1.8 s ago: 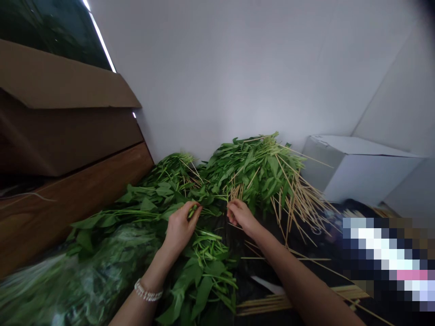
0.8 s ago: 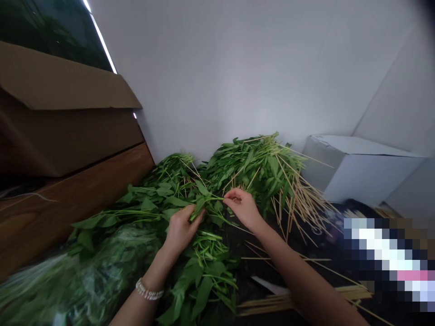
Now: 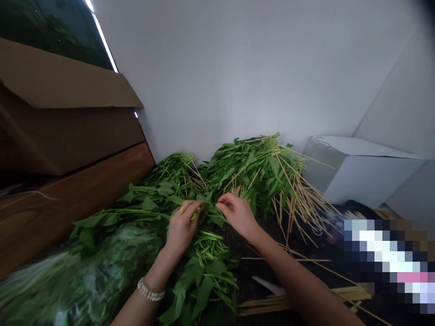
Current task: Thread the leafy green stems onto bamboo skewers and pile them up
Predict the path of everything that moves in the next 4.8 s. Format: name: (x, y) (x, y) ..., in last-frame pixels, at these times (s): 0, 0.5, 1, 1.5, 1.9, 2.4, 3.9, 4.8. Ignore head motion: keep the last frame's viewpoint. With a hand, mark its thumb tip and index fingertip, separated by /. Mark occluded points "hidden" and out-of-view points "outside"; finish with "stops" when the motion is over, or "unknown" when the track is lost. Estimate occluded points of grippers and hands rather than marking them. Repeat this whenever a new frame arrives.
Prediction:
bunch of leafy green stems: (194, 216) (184, 210) (188, 212) (191, 216) (195, 214) (191, 212) (179, 210) (190, 211)
leafy green sprig: hidden (214, 195) (213, 184) (203, 196) (201, 199) (199, 200) hidden hidden
left hand: (199, 209)/(205, 204) (188, 203)/(192, 198) (197, 206)/(199, 205) (198, 208)/(202, 201) (201, 209)/(205, 202) (199, 207)/(199, 205) (190, 204)/(187, 199) (194, 205)/(196, 204)
right hand: (217, 207)/(217, 207) (230, 204)/(230, 207) (224, 201)/(224, 205) (217, 209)/(214, 214) (215, 212)/(211, 215) (217, 209)/(213, 211) (226, 195)/(221, 204) (224, 225)/(211, 220)

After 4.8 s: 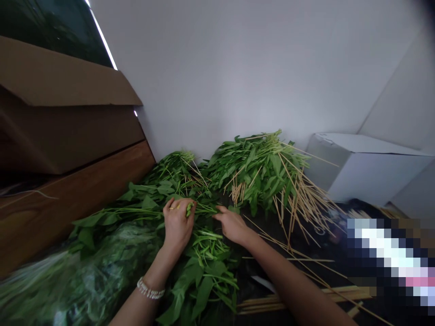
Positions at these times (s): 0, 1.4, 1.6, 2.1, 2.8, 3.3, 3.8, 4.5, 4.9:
bunch of leafy green stems: (189, 210) (196, 215) (199, 217) (199, 215) (174, 207) (202, 217) (200, 215) (204, 214) (205, 217)
leafy green sprig: hidden hidden hidden hidden (210, 175) (209, 209) hidden hidden hidden
left hand: (193, 204)/(195, 203) (204, 210)/(204, 207) (206, 212)/(208, 207) (202, 213)/(205, 211) (184, 201)/(184, 197) (201, 212)/(207, 206) (196, 215)/(200, 214) (194, 215)/(207, 206) (195, 216)/(209, 208)
right hand: (224, 224)/(211, 219) (217, 204)/(217, 202) (217, 205)/(217, 203) (215, 207)/(211, 208) (229, 193)/(225, 197) (214, 208)/(212, 217) (219, 213)/(216, 218) (217, 206)/(217, 195) (219, 210)/(213, 209)

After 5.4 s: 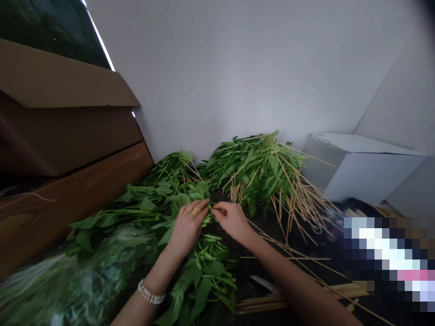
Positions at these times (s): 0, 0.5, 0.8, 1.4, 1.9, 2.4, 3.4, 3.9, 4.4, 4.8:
bunch of leafy green stems: (206, 219) (192, 216) (195, 217) (194, 214) (190, 212) (178, 209) (190, 212) (195, 217) (198, 218) (169, 207)
leafy green sprig: (206, 199) (207, 189) (201, 196) (205, 209) hidden hidden hidden hidden hidden hidden
leafy green sprig: hidden hidden hidden hidden hidden hidden (223, 187) (212, 202) (210, 208) (207, 209)
left hand: (196, 218)/(211, 209) (196, 210)/(200, 203) (199, 211)/(202, 204) (199, 212)/(201, 211) (199, 209)/(199, 204) (190, 202)/(190, 202) (198, 208)/(197, 206) (199, 212)/(205, 205) (201, 214)/(205, 209) (178, 200)/(182, 199)
right hand: (214, 210)/(212, 213) (221, 204)/(219, 207) (214, 213)/(212, 216) (212, 211)/(210, 215) (215, 213)/(212, 216) (216, 228)/(218, 230) (229, 201)/(228, 203) (218, 212)/(218, 215) (216, 216)/(213, 219) (221, 210)/(218, 213)

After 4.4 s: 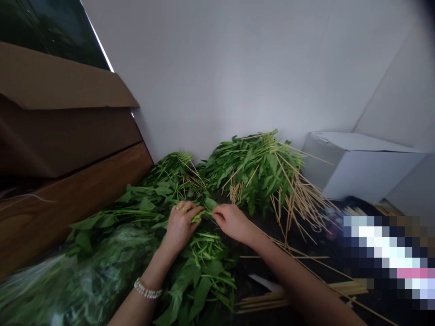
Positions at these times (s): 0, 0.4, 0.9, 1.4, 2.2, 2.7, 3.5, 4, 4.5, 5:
bunch of leafy green stems: (197, 217) (168, 206) (194, 213) (168, 211) (206, 236) hidden hidden hidden hidden hidden
leafy green stem: hidden hidden hidden hidden hidden hidden (204, 194) (208, 191) (203, 206) (204, 201)
left hand: (200, 214)/(204, 209) (176, 200)/(181, 199) (199, 209)/(202, 206) (176, 201)/(178, 200) (219, 241)/(215, 233) (218, 269)/(219, 236) (215, 230)/(217, 225) (202, 212)/(205, 210) (199, 210)/(201, 204) (196, 208)/(195, 194)
right hand: (215, 215)/(212, 219) (220, 210)/(217, 213) (216, 210)/(214, 213) (222, 214)/(220, 216) (234, 228)/(230, 230) (202, 215)/(190, 208) (214, 204)/(208, 203) (224, 198)/(222, 195) (211, 209)/(206, 210) (218, 200)/(213, 202)

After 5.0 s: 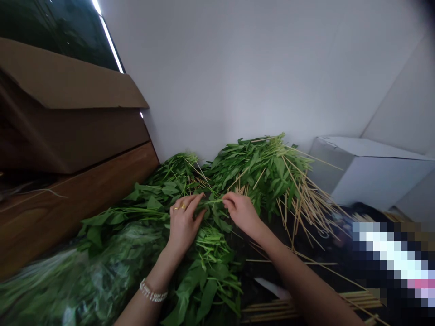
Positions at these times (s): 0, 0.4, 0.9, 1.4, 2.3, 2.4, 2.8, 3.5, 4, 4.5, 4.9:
leafy green stem: (211, 201) (213, 198) (211, 208) (200, 208) (212, 210) (212, 211) hidden hidden hidden hidden hidden
leafy green stem: hidden hidden hidden hidden hidden hidden hidden (206, 191) (202, 193) (208, 209) (203, 210)
left hand: (203, 208)/(203, 195) (198, 207)/(200, 195) (202, 209)/(207, 205) (192, 208)/(198, 209) (210, 216)/(213, 209) (209, 215)/(212, 211) unknown
right hand: (225, 201)/(220, 203) (231, 200)/(226, 205) (222, 211)/(220, 219) (211, 212)/(206, 219) (215, 212)/(216, 217) (216, 210)/(217, 217) (227, 213)/(225, 216) (229, 201)/(226, 204) (222, 202)/(220, 205) (215, 209)/(213, 217) (213, 212)/(212, 217)

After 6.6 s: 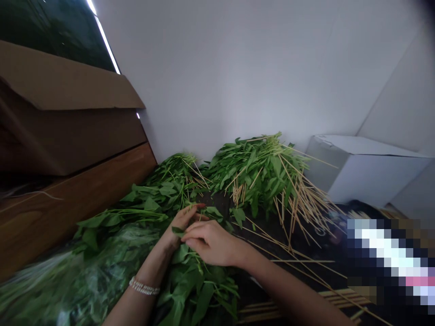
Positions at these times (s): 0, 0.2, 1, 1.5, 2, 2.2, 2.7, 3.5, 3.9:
small handful of leafy stems: (197, 218) (198, 217) (216, 202) (224, 193) (232, 190) (217, 198) (202, 210) (206, 209) (212, 210)
left hand: (200, 207)/(204, 207) (203, 211)/(206, 207) (201, 223)/(216, 217) (198, 219)/(210, 213) (191, 206)/(191, 196) (196, 204)/(197, 201) (204, 212)/(202, 217) (205, 210)/(205, 212) (210, 216)/(211, 219)
right hand: (189, 240)/(178, 245) (202, 217)/(196, 221) (220, 199)/(220, 191) (233, 186)/(238, 171) (235, 183)/(236, 178) (221, 196)/(220, 194) (207, 210)/(207, 207) (209, 209)/(206, 204) (210, 207)/(210, 206)

